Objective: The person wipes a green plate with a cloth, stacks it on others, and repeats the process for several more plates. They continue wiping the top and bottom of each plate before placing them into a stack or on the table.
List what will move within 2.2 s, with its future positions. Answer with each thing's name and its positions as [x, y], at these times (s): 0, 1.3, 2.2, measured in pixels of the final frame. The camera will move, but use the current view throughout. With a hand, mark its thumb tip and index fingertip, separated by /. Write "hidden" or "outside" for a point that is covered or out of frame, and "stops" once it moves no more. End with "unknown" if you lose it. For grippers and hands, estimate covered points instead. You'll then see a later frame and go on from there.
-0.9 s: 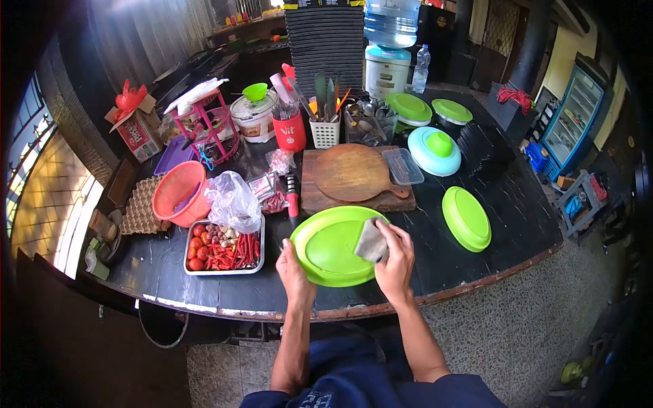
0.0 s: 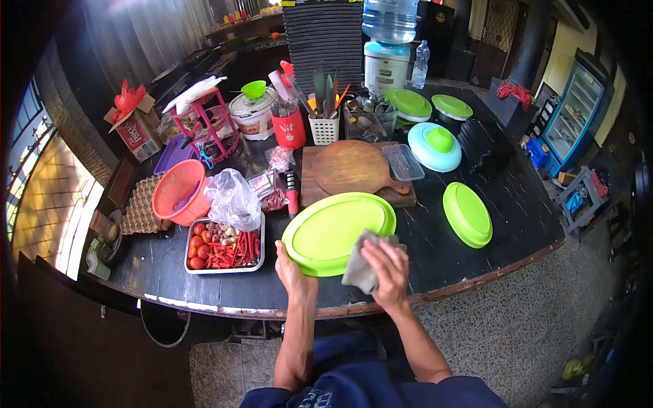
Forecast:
grey cloth: [365, 262] [363, 242] [382, 246]
left hand: [276, 241]/[295, 232] [291, 239]/[311, 233] [277, 241]/[298, 231]
right hand: [369, 263]/[366, 247] [364, 251]/[356, 224] [391, 252]/[391, 229]

